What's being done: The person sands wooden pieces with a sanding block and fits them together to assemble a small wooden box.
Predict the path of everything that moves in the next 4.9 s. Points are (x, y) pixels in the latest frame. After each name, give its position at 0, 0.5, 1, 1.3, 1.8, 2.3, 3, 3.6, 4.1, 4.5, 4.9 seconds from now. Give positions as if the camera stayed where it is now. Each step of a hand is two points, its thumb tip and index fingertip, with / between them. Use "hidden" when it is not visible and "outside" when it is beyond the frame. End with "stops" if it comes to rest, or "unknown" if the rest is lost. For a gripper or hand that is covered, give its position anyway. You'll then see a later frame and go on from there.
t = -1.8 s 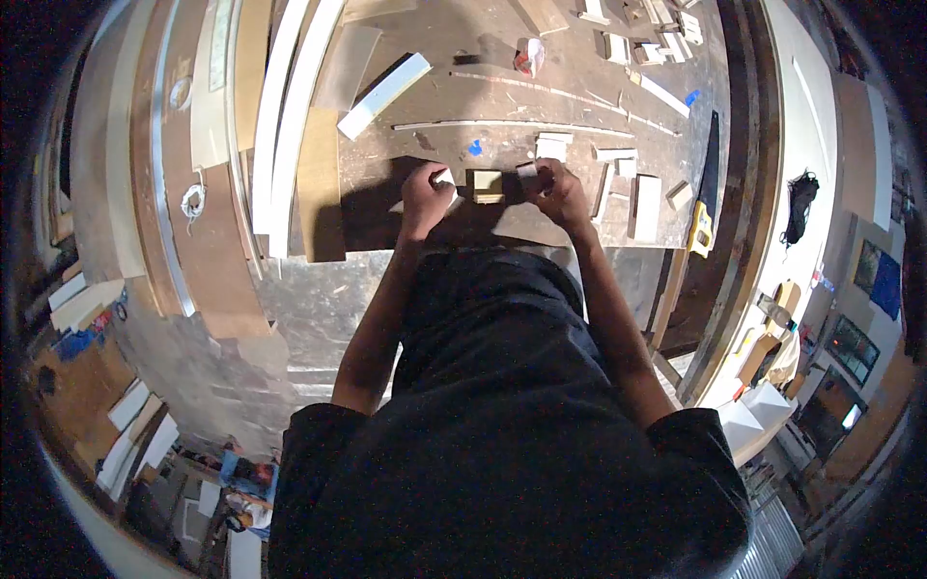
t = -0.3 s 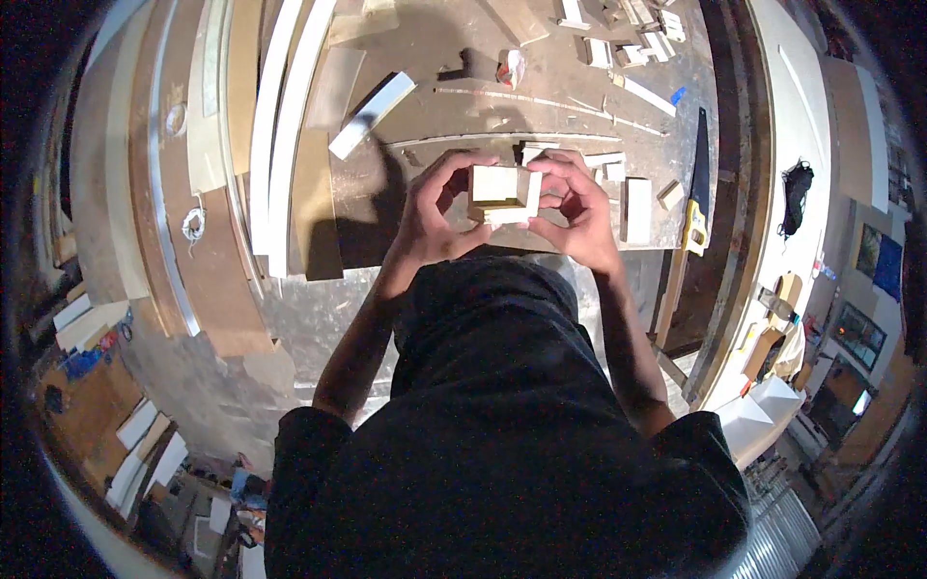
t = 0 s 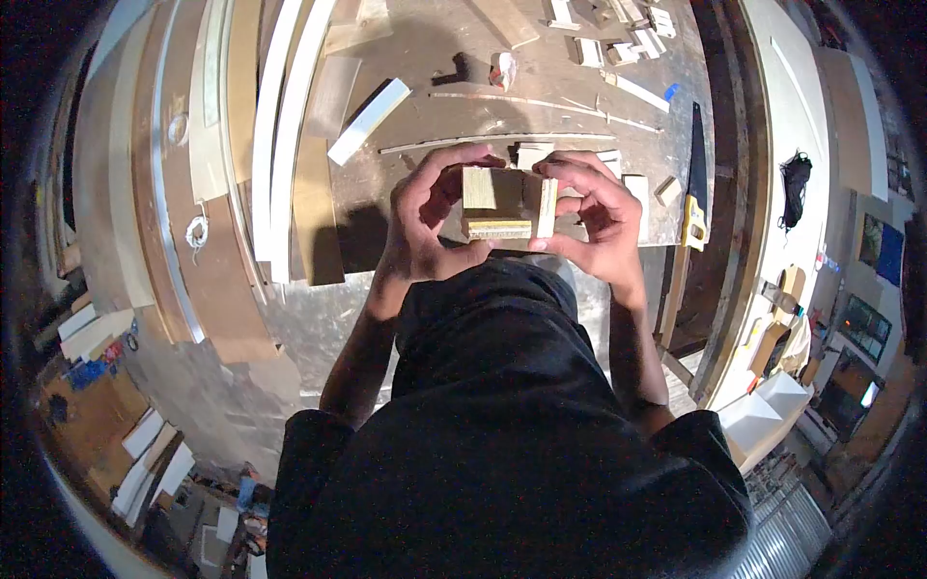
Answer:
L-shaped wooden box assembly: (495, 203) (514, 236) (537, 269) (545, 280) (547, 275) (563, 267) (557, 254) (567, 259) (564, 266) stops
small square wooden side panel: (542, 206) (568, 243) (593, 274) (606, 288) (619, 302) (642, 302) (670, 291) (660, 288) (652, 295) (653, 302) (649, 307)
left hand: (494, 237)/(485, 147) (507, 274)/(502, 157) (529, 311)/(534, 187) (557, 352)/(521, 174) (579, 349)/(551, 181) (594, 342)/(573, 174) (590, 335)/(566, 149) (614, 336)/(592, 198) (599, 344)/(586, 209) stops
right hand: (533, 241)/(543, 171) (550, 275)/(570, 201) (574, 303)/(601, 226) (585, 311)/(616, 241) (594, 343)/(642, 269) (611, 345)/(664, 267) (637, 339)/(697, 254) (631, 341)/(686, 249) (627, 345)/(675, 256) (628, 357)/(671, 255) (623, 350)/(672, 268)

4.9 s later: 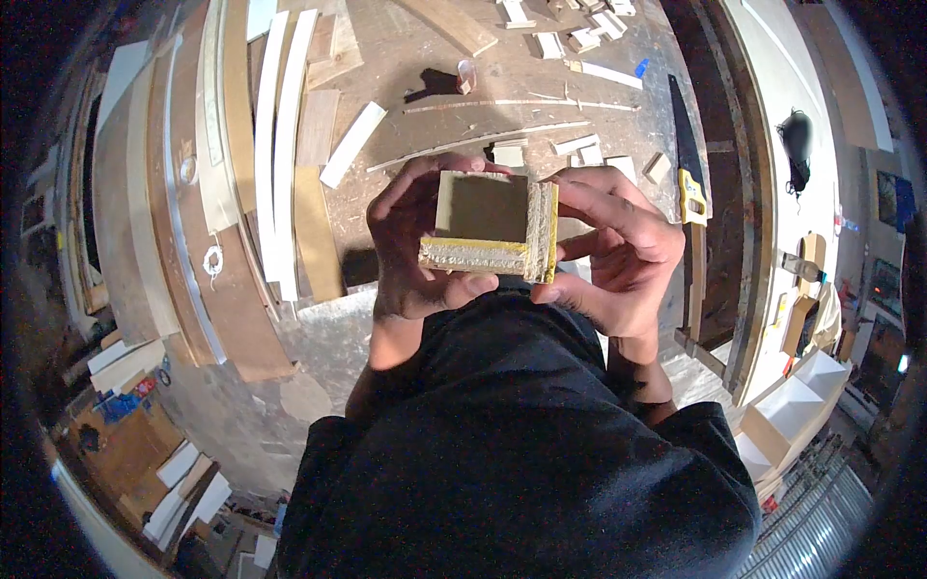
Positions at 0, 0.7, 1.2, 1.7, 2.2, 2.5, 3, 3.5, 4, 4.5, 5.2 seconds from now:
L-shaped wooden box assembly: (477, 223) (474, 211) (463, 185) (487, 203) (505, 194) (499, 211) (502, 219) (493, 204) (515, 233) (500, 231) (461, 215)
small square wooden side panel: (542, 232) (538, 210) (524, 173) (547, 170) (538, 149) (544, 180) (543, 186) (539, 182) hidden hidden (441, 217)
left hand: (490, 272)/(472, 164) (497, 264)/(470, 150) (487, 230)/(453, 137) (531, 262)/(398, 111) (539, 255)/(417, 143) (515, 252)/(457, 150) (515, 250)/(476, 161) (498, 243)/(464, 147) (508, 266)/(480, 155) (456, 279)/(441, 180) (467, 245)/(411, 161)
right hand: (531, 286)/(551, 183) (526, 269)/(549, 165) (512, 235)/(551, 138) (507, 293)/(545, 159) (520, 262)/(558, 129) (563, 203)/(552, 148) (555, 205)/(550, 146) (570, 186)/(540, 147) (526, 215)/(516, 189) (499, 214)/(496, 202) (479, 195)/(477, 190)

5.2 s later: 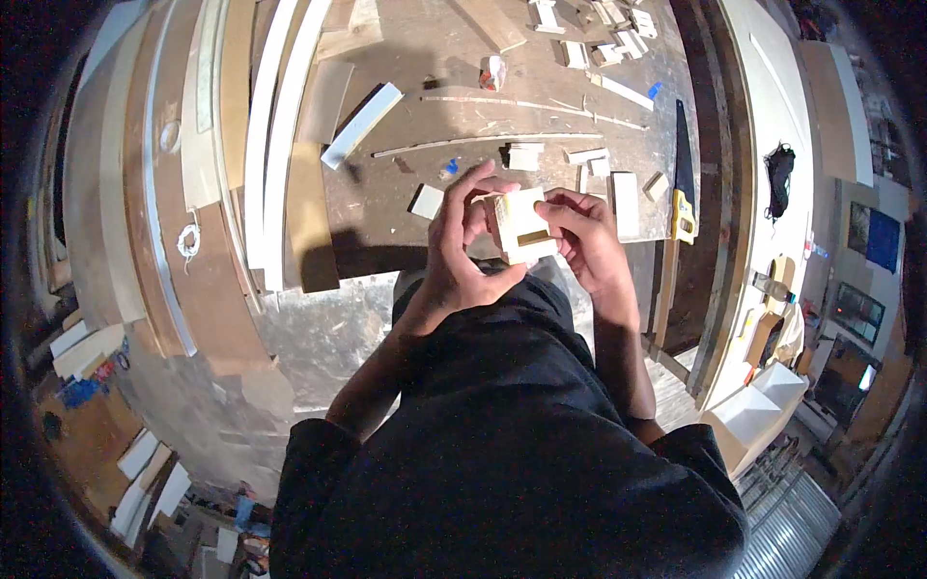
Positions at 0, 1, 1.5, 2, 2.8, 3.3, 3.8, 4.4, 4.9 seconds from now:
L-shaped wooden box assembly: (524, 226) (536, 197) (527, 197) (506, 202) (418, 178) (390, 183) (407, 177) (460, 204) (492, 209)
small square wooden side panel: (503, 224) (512, 171) (504, 168) (480, 173) (377, 202) (346, 209) (373, 207) (416, 203) (439, 218)
left hand: (525, 256)/(486, 161) (555, 244)/(473, 112) (535, 247)/(465, 120) (492, 254)/(461, 134) (348, 216)/(420, 134) (317, 213)/(400, 129) (337, 204)/(393, 154) (454, 256)/(371, 159) (512, 260)/(397, 152)
right hand: (543, 207)/(538, 200) (552, 244)/(566, 157) (535, 243)/(560, 159) (506, 255)/(535, 166) (471, 271)/(503, 172) (477, 263)/(498, 183) (475, 255)/(487, 194) (466, 270)/(469, 151) (507, 275)/(497, 137)

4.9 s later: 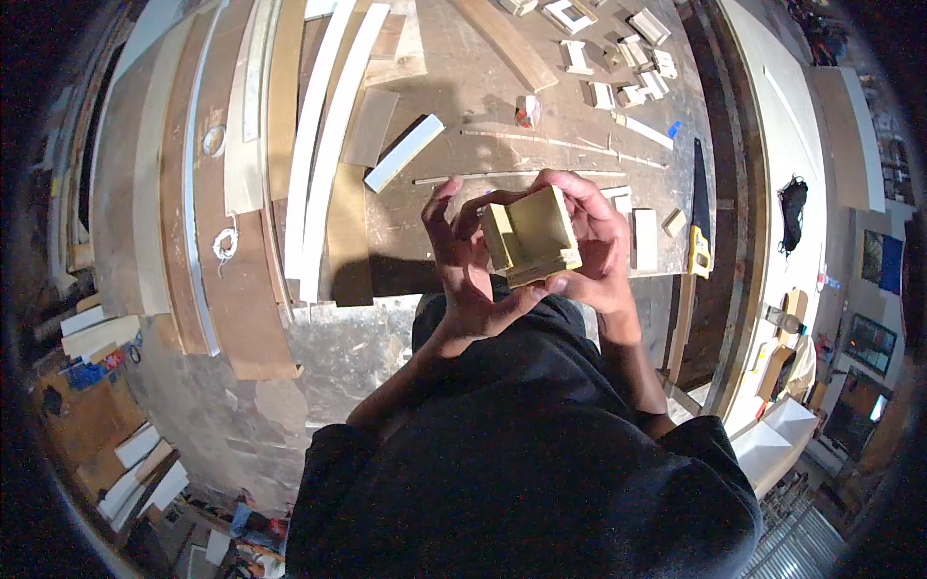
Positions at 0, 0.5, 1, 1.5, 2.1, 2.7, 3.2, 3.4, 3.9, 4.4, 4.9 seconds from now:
L-shaped wooden box assembly: (536, 234) (539, 225) (556, 219) (549, 224) (543, 237) stops
small rectangular wooden side panel: (674, 221) (674, 221) (674, 221) (674, 221) (674, 221) (674, 221) (684, 219) (685, 210) (662, 193) (544, 200) (548, 192)
left hand: (553, 277)/(464, 180) (556, 271)/(469, 171) (563, 279)/(494, 171) (516, 271)/(483, 207) (515, 280)/(487, 232) (519, 275)/(506, 243) (503, 242)/(510, 258) (501, 252)/(505, 261) (493, 230)/(500, 236) (527, 204)/(522, 202) (520, 187)/(523, 188)
right hand: (553, 285)/(546, 174) (548, 271)/(545, 180) (555, 260)/(573, 187) (548, 246)/(563, 207) (548, 256)/(556, 221) (630, 251)/(642, 244) (679, 220)/(689, 224) (688, 209)/(682, 212) (676, 196)/(658, 184) (561, 206)/(553, 200) (576, 202)/(565, 184)

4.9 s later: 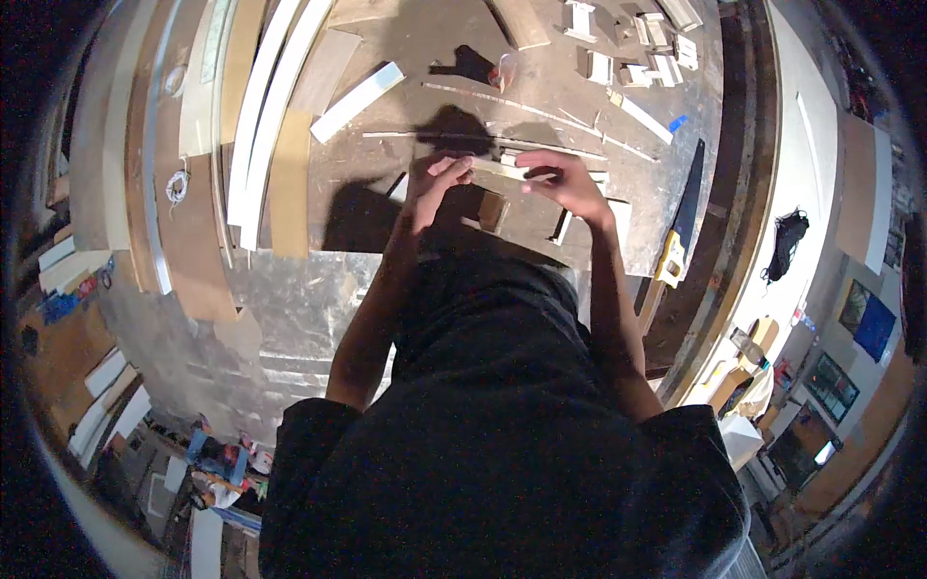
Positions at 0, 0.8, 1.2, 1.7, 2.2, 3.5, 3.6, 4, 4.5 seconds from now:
small rectangular wooden side panel: (498, 169) (491, 179) (489, 183) stops
left hand: (466, 160)/(471, 161) (474, 173)/(472, 174) (478, 180)/(474, 176) (474, 183)/(469, 172) (473, 183)/(469, 170) (473, 184)/(467, 171) (473, 183)/(467, 170) (472, 185)/(466, 173) (472, 199)/(474, 180)
right hand: (527, 188)/(520, 164) (513, 186)/(508, 179) (514, 191)/(512, 186) (513, 193)/(510, 189) (513, 192)/(510, 186) (512, 192)/(510, 186) (513, 193)/(510, 186) (513, 194)/(509, 186) (523, 223)/(526, 204)

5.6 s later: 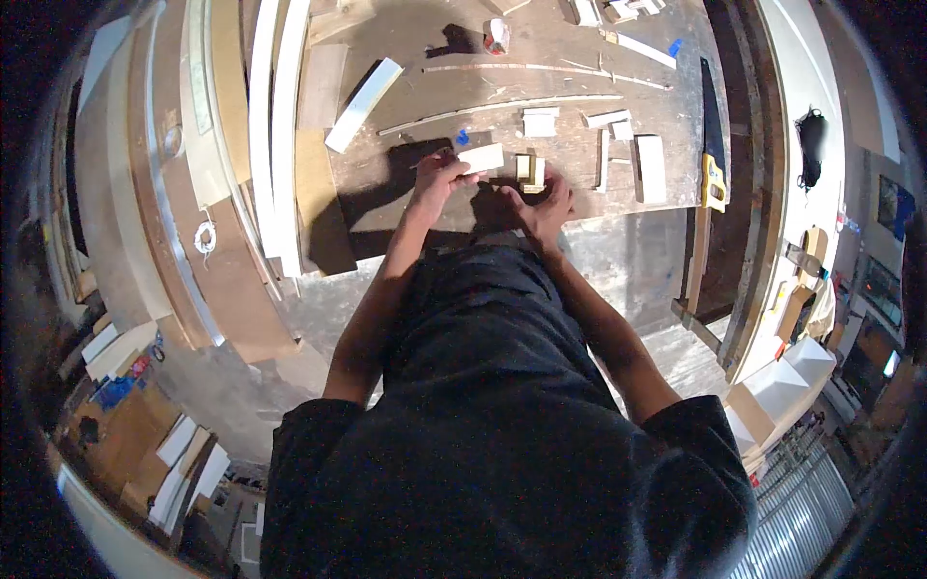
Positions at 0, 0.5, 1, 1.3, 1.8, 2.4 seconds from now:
L-shaped wooden box assembly: (530, 171) (530, 171) (544, 172) (565, 173) (582, 160) (588, 160)
small square wooden side panel: hidden hidden hidden (591, 192) (625, 172) (636, 167)
small rectangular wooden side panel: (481, 158) (469, 164) (466, 160) (486, 151) (535, 152) (536, 153)
left hand: (467, 164)/(470, 160) (455, 183)/(462, 155) (468, 189)/(455, 150) (486, 182)/(471, 130) (541, 189)/(520, 120) (544, 198)/(518, 121)
right hand: (502, 192)/(545, 172) (515, 177)/(554, 176) (530, 184)/(570, 166) (561, 203)/(587, 150) (589, 198)/(608, 120) (600, 203)/(615, 112)

